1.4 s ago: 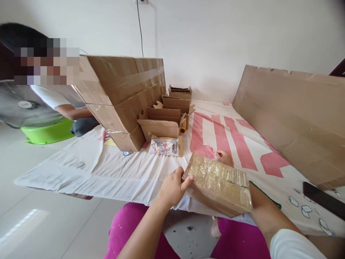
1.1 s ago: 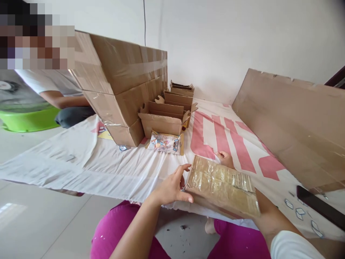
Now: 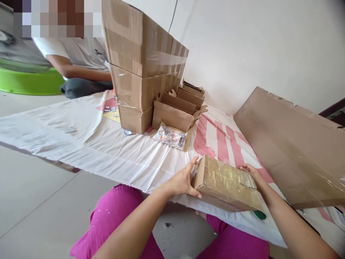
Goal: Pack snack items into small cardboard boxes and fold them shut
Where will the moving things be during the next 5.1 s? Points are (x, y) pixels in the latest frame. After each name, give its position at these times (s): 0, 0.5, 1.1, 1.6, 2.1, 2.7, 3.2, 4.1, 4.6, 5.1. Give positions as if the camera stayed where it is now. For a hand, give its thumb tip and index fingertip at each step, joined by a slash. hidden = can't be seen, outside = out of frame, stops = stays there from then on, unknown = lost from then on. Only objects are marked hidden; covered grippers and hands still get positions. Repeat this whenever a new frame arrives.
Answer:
small taped cardboard box: (226, 185) (225, 186) (215, 181) (222, 187) (230, 187) (229, 183) stops
green utility knife: (259, 214) hidden hidden (250, 195) (255, 192) (227, 174) (219, 171) (244, 185) (280, 191) (276, 201)
left hand: (201, 199)/(197, 156) (201, 198)/(195, 158) (187, 178)/(191, 168) (199, 189)/(197, 160) (202, 207)/(203, 162) (207, 194)/(211, 178) (206, 193)/(210, 178) (207, 191)/(211, 178) (207, 188)/(210, 177) (207, 188)/(211, 177)
right hand: (238, 164)/(238, 166) (254, 196)/(244, 190) (262, 207)/(264, 183) (245, 194)/(243, 190) (253, 191)/(249, 184) (230, 174)/(225, 173) (223, 171)/(225, 172) (249, 186)/(250, 189) (273, 191)/(274, 195) (249, 193)/(247, 192)

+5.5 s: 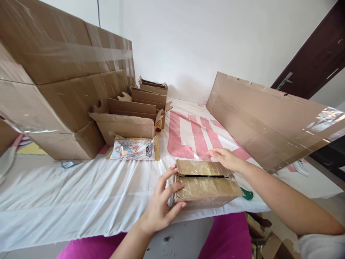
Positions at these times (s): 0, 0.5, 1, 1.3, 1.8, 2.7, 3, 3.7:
small taped cardboard box: (207, 183) (209, 186) (209, 189) (210, 190) (211, 194) (209, 186) stops
left hand: (181, 199)/(183, 186) (182, 202)/(184, 187) (183, 205)/(185, 191) (184, 206)/(185, 191) (185, 208)/(185, 193) (186, 198)/(185, 178) (186, 198)/(186, 182) (187, 198)/(187, 180)
right hand: (209, 153)/(207, 158) (208, 169)/(206, 173) (208, 177)/(209, 182) (211, 183)/(216, 188) (225, 201)/(233, 198) (229, 216)/(239, 204) (209, 200)/(208, 197) (229, 157)/(226, 162)

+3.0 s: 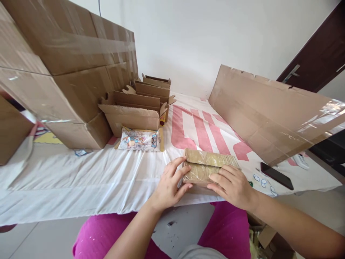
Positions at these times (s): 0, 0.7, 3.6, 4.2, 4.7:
small taped cardboard box: (210, 170) (212, 170) (215, 177) (211, 173) (213, 174)
left hand: (190, 183)/(190, 169) (191, 183)/(190, 167) (190, 184)/(195, 179) (189, 185)/(194, 180) (189, 184)/(193, 177)
right hand: (211, 184)/(210, 182) (231, 146)/(227, 151) unknown

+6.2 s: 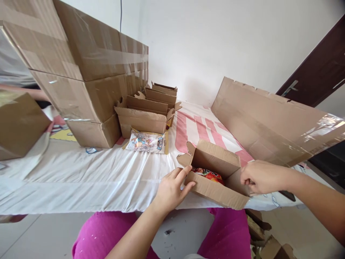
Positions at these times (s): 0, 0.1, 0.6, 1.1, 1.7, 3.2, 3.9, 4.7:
small taped cardboard box: (215, 176) (214, 176) (217, 179) (186, 167) (135, 158) stops
red snack packet: (209, 176) (209, 176) (206, 176) (208, 183) (209, 190) (199, 189) (86, 243) (134, 194)
left hand: (193, 182)/(191, 168) (193, 182)/(193, 168) (193, 187)/(195, 174) (161, 180)/(157, 177) (141, 185)/(138, 188) (180, 190)/(171, 190) outside (108, 213)/(113, 198)
right hand: (253, 184)/(251, 189) (240, 185)/(235, 186) (222, 181)/(220, 185) unknown

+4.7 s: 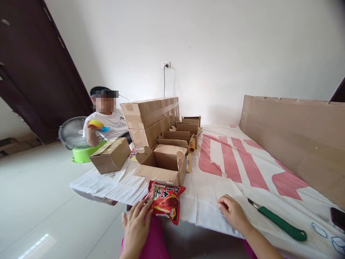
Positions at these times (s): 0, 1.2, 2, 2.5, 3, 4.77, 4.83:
small taped cardboard box: (163, 166) (166, 161) (174, 156) (175, 154) (177, 147) stops
red snack packet: (164, 200) (159, 188) (165, 173) (167, 172) (168, 162) (170, 161) (170, 161)
small taped cardboard box: (112, 155) (112, 155) (112, 155) (112, 155) (112, 155) (146, 185) (170, 192)
small open cardboard box: (175, 139) (175, 139) (179, 139) (180, 136) (182, 134) stops
left hand: (149, 210)/(153, 201) (160, 189)/(159, 179) (163, 174)/(165, 161) (169, 176)/(172, 164) (176, 162)/(176, 154) (123, 209)/(113, 192) (148, 209)/(143, 191)
right hand: (220, 203)/(220, 207) (220, 204)/(220, 208) (219, 203)/(219, 208) (219, 203)/(219, 208) (219, 203)/(219, 208) (221, 199)/(219, 198) (228, 196)/(223, 191)

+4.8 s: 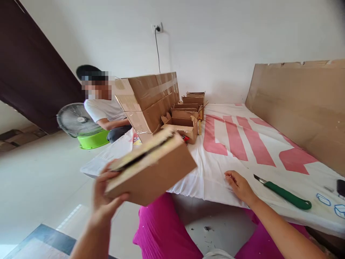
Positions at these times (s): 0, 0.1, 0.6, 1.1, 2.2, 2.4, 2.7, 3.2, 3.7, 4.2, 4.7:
green utility knife: (284, 194) (284, 194) (284, 194) (301, 201) (241, 156) (297, 160) (271, 163) (302, 168) (272, 170) hidden hidden
small taped cardboard box: (151, 168) (177, 174) (226, 172) (221, 169) (213, 170) (213, 170) (216, 171) (216, 171) (218, 172) (210, 173) (215, 171)
left hand: (131, 193)/(118, 177) (156, 191)/(149, 175) (203, 182)/(207, 162) (201, 184)/(206, 161) (207, 184)/(203, 156) (207, 182)/(203, 156) (207, 180)/(203, 155) (208, 182)/(204, 157) (209, 184)/(199, 152) (199, 178)/(199, 159) (204, 183)/(198, 150)
right hand: (228, 177)/(225, 176) (235, 174)/(229, 170) (259, 169)/(239, 164) (267, 184)/(264, 178) (221, 162)/(219, 165) (252, 162)/(254, 167) (261, 160)/(264, 164) (255, 165)/(254, 169) (272, 168)/(270, 168) unknown

